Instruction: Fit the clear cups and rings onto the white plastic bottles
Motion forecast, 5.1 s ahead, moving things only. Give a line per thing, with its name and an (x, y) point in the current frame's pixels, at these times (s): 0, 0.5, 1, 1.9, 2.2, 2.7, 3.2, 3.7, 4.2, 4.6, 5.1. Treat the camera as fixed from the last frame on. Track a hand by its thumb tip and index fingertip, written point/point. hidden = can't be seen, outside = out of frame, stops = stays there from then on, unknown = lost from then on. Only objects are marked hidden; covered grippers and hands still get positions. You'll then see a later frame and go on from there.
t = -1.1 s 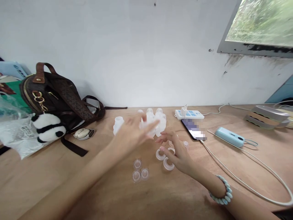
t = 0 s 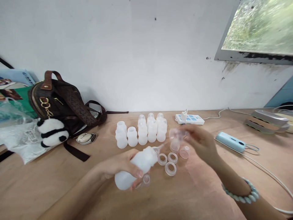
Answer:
white plastic bottle: (135, 169) (136, 156) (148, 167) (146, 168) (145, 168) (141, 176) (140, 166) (141, 156) (131, 141) (132, 147) (131, 148)
clear dome cup: (177, 134) (175, 142) stops
clear screw ring: (153, 154) (146, 151) (160, 165) (158, 165) (158, 166) (156, 173) (159, 162) (160, 155) stops
clear silicone nipple: (160, 148) (153, 148) (164, 166) (162, 165) (162, 165) (161, 174) (165, 163) (164, 157) (164, 153) stops
left hand: (146, 178)/(149, 171) (138, 159)/(139, 151) (142, 161)/(148, 157) (141, 162)/(145, 157) (143, 165)/(146, 156) (150, 198)/(149, 178) (143, 180)/(144, 159) (141, 160)/(143, 151) (135, 148)/(131, 136) (136, 153)/(133, 145) (125, 156)/(126, 164)
right hand: (181, 134)/(176, 131) (172, 140)/(168, 134) (152, 174)/(154, 163) (152, 173)/(150, 160) (153, 174)/(151, 160) (157, 180)/(154, 185) (164, 166)/(155, 171) (159, 157)/(156, 150) (161, 151)/(159, 149) stops

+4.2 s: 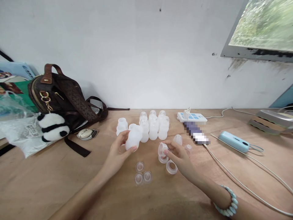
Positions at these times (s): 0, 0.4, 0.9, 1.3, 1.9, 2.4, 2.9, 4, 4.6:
white plastic bottle: (133, 138) (133, 144) (133, 145) (132, 139) (134, 134) stops
clear screw ring: (163, 150) (162, 151) (163, 151) (161, 153) (160, 154) (156, 159) (151, 171) (155, 174) (174, 141)
clear silicone nipple: (167, 151) (166, 152) (167, 152) (166, 153) (165, 154) (164, 161) (157, 171) (150, 171) (144, 153)
left hand: (137, 145)/(133, 133) (137, 150)/(135, 142) (126, 153)/(127, 160) (127, 154)/(136, 154) (132, 153)/(138, 146) (146, 156)/(150, 159) (158, 170)/(152, 176) (154, 172)/(146, 178) (144, 152)/(142, 158)
right hand: (163, 149)/(161, 147) (162, 151)/(160, 148) (162, 151)/(160, 148) (161, 152)/(159, 151) (159, 156)/(156, 148) (159, 166)/(157, 160) (157, 177)/(153, 175) (157, 191)/(150, 167) (176, 138)/(175, 144)

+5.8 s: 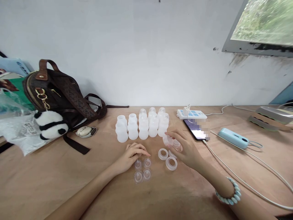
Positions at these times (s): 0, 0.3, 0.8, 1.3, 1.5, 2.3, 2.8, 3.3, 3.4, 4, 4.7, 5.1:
white plastic bottle: (143, 130) (143, 130) (143, 130) (145, 127) (155, 140) (157, 168) (153, 154) (145, 147) (131, 147) (140, 144) (151, 144) (148, 139)
clear dome cup: (143, 117) (143, 117) (143, 117) (157, 133) (165, 142) (183, 162) (176, 145) (190, 122) (203, 118) (186, 142) hidden hidden
clear screw ring: (168, 141) (159, 165) (161, 162) stops
clear screw ring: hidden hidden hidden hidden hidden (171, 164) (166, 149) (154, 142) (139, 140) (149, 140) (163, 142) (159, 137)
clear silicone nipple: hidden hidden hidden hidden hidden hidden hidden (159, 138) (144, 136) (154, 137) hidden hidden
left hand: (141, 154)/(150, 158) (140, 148)/(145, 149) (134, 136)/(137, 131) (149, 129)/(149, 120) (159, 145)/(168, 133) (160, 178)/(161, 163) (163, 169)/(159, 161) (151, 156)/(148, 148) (137, 151)/(133, 141) (144, 148)/(143, 135) (156, 151)/(152, 141) (151, 149)/(146, 141)
right hand: (168, 145)/(164, 137) (160, 168)/(156, 163) (161, 166)/(156, 158) (164, 152)/(162, 153) (164, 153)/(164, 142) (175, 166)/(178, 161) (172, 142)/(177, 149) (193, 115)/(196, 129) (202, 112)/(206, 121) (181, 137)/(181, 133) (157, 149)/(157, 138) (157, 138)/(158, 137)

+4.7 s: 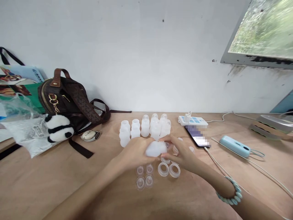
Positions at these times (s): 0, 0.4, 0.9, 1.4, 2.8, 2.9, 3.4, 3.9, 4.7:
white plastic bottle: (155, 149) (152, 144) (152, 144) (148, 146) (147, 134) stops
clear screw ring: (166, 147) (162, 143) (163, 140) (165, 135) (167, 135) (167, 136) (157, 149) (156, 153) (158, 160)
clear silicone nipple: hidden hidden (167, 140) (169, 133) (170, 134) (170, 134) (162, 148) (162, 156) (165, 161)
left hand: (159, 157)/(155, 147) (154, 155)/(149, 146) (156, 155)/(151, 148) (155, 150)/(156, 144) (145, 152)/(152, 146) (145, 152)/(151, 145) (155, 149)/(156, 153) (161, 153)/(159, 159) (161, 160)/(162, 164)
right hand: (160, 154)/(160, 143) (160, 143)/(161, 142) (157, 148)/(156, 137) (162, 139)/(158, 132) (165, 141)/(160, 132) (165, 141)/(159, 133) (157, 155)/(159, 148) (159, 160)/(157, 154) (155, 168)/(155, 153)

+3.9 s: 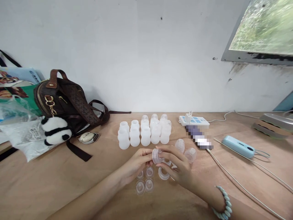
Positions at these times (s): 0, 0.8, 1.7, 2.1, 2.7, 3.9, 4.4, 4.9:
white plastic bottle: (145, 123) (145, 123) (145, 123) (145, 123) (145, 123) (145, 123) (148, 150) (144, 154)
clear dome cup: (145, 118) (145, 118) (145, 118) (145, 118) (145, 118) (146, 116) (168, 141) (167, 156)
clear screw ring: (156, 156) (158, 163) (170, 141) (167, 144) (169, 153) stops
clear screw ring: hidden hidden hidden hidden hidden hidden (162, 144) (159, 155)
clear silicone nipple: (163, 159) (165, 165) (143, 156) (130, 176) stops
left hand: (161, 156)/(159, 162) (161, 163)/(163, 167) (146, 156)/(141, 163) (131, 174)/(129, 178) (135, 166)/(134, 168) (140, 155)/(144, 157) (144, 160)/(136, 140) (143, 161)/(142, 150)
right hand: (159, 163)/(158, 157) (155, 172)/(155, 156) (172, 140)/(166, 139) (171, 148)/(162, 141) (172, 151)/(161, 152) (145, 118)/(146, 114) (167, 141)/(166, 140) (161, 154)/(164, 156)

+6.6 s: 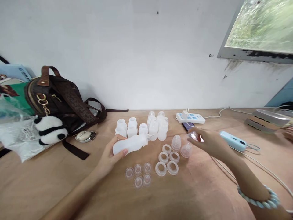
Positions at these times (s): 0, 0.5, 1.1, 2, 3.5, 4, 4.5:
white plastic bottle: (129, 145) (143, 152) (141, 160) (140, 159) (142, 145) (143, 137) (143, 132)
clear dome cup: (194, 137) (191, 141) (188, 147) stops
clear screw ring: (144, 140) (159, 146) (159, 157) (159, 157) (162, 150) stops
clear silicone nipple: (150, 137) (166, 144) (165, 156) (165, 158) (168, 152) stops
left hand: (128, 148)/(126, 144) (142, 159)/(139, 147) (141, 164)/(138, 156) (139, 161)/(137, 157) (132, 157)/(141, 156) (141, 149)/(147, 147) (144, 145)/(148, 143)
right hand: (188, 138)/(188, 135) (168, 148)/(164, 139) (156, 159)/(156, 155) (161, 161)/(157, 157) (163, 155)/(159, 147) stops

